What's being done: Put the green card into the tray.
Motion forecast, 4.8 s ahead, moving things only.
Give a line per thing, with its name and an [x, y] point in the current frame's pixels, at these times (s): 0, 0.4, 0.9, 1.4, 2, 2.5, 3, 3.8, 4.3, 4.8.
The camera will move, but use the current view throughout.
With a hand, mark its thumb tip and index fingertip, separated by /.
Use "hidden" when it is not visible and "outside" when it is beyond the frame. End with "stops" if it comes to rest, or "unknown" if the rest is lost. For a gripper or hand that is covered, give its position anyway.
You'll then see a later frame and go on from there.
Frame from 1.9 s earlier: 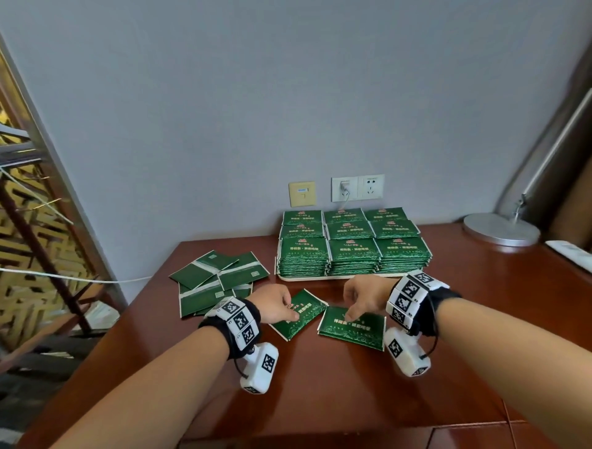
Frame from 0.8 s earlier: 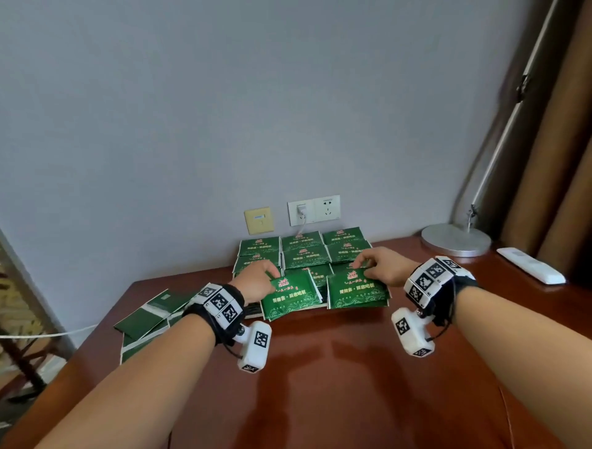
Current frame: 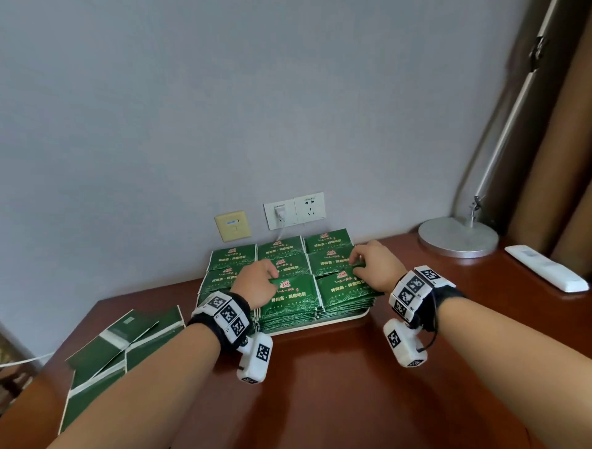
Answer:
green card: [111, 341] [111, 341] [111, 341] [111, 341] [111, 341] [111, 341] [118, 337] [113, 342] [101, 381] [76, 409]
green card: [155, 335] [155, 335] [155, 335] [155, 335] [155, 335] [155, 335] [149, 342] [134, 339] [138, 377] [148, 377]
left hand: [274, 286]/[279, 278] [299, 297]/[295, 289] [298, 314]/[298, 290] [288, 305]/[285, 288] [143, 361]/[149, 343] [89, 386]/[98, 365] [99, 374]/[103, 350] [64, 365]/[86, 359] [59, 391]/[41, 403] [7, 420]/[19, 416]
right hand: [355, 272]/[351, 266] [344, 278]/[351, 276] [339, 302]/[334, 278] [320, 290]/[318, 269] [182, 334]/[180, 312] [142, 359]/[138, 337] [140, 370]/[135, 345] [147, 347]/[147, 350] [151, 382]/[153, 385] [104, 382]/[135, 377]

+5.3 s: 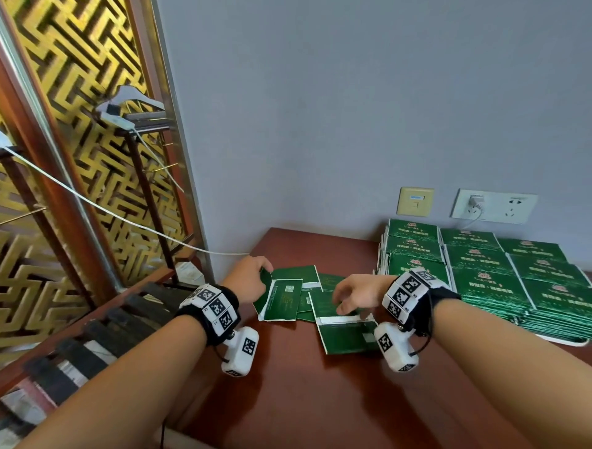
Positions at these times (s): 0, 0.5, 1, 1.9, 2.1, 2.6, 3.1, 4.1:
green card: [278, 298] [280, 297] [281, 306] [289, 316] [290, 317] [291, 316] [348, 275] [445, 225]
green card: [344, 320] [343, 321] [347, 328] [348, 340] [348, 339] [351, 337] [408, 303] [552, 242]
left hand: [255, 288]/[271, 278] [261, 283]/[283, 268] [268, 291]/[284, 284] [281, 314]/[274, 302] [282, 323]/[273, 319] [280, 323]/[276, 307] [337, 269]/[337, 254] [434, 221]/[441, 210]
right hand: [337, 310]/[333, 304] [344, 299]/[334, 281] [349, 308]/[339, 291] [350, 336]/[353, 326] [357, 342]/[358, 320] [368, 341]/[369, 318] [425, 284]/[419, 276] [587, 245]/[577, 228]

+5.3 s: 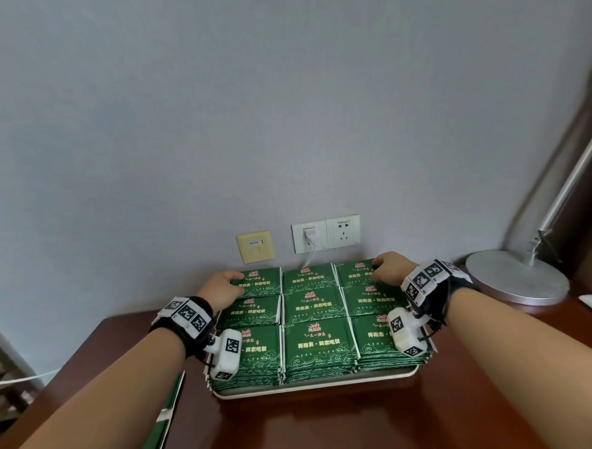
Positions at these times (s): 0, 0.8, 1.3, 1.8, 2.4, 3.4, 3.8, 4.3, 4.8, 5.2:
green card: [114, 418] [114, 418] [114, 418] [114, 418] [116, 421] outside outside outside outside outside
green card: outside outside outside outside [133, 440] outside outside outside outside outside
left hand: [242, 292]/[244, 277] [196, 312]/[198, 297] [75, 417]/[86, 390] [63, 437]/[72, 413] [102, 415]/[93, 410] outside outside outside outside outside
right hand: [375, 277]/[374, 270] [327, 290]/[329, 260] [194, 367]/[201, 330] [132, 403]/[142, 367] [149, 405]/[156, 365] [150, 408]/[132, 413] [138, 429]/[131, 426] outside/[139, 426] outside/[153, 417] [136, 403]/[122, 381]

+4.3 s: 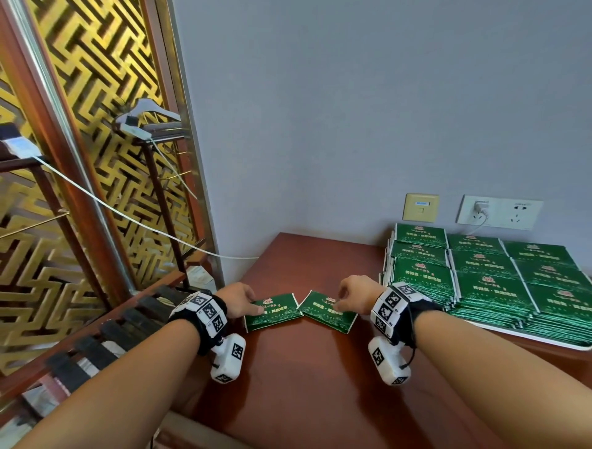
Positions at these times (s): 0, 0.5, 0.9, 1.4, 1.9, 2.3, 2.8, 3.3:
green card: [273, 311] [271, 311] [274, 290] [373, 247] [417, 239] [413, 250] stops
green card: [328, 311] [327, 311] [343, 279] [481, 252] [563, 244] [553, 242] [542, 246] [540, 250]
left hand: [264, 309]/[253, 298] [259, 326]/[248, 303] [260, 291]/[260, 277] [360, 239]/[362, 224] [406, 231]/[413, 225] [411, 238]/[409, 233] [408, 247]/[403, 238] [410, 248]/[404, 242]
right hand: [331, 304]/[339, 297] [338, 323]/[349, 295] [359, 276]/[354, 258] [499, 239]/[485, 231] outside/[581, 228] [584, 246]/[570, 231] [566, 250]/[561, 238] [562, 257]/[555, 247]

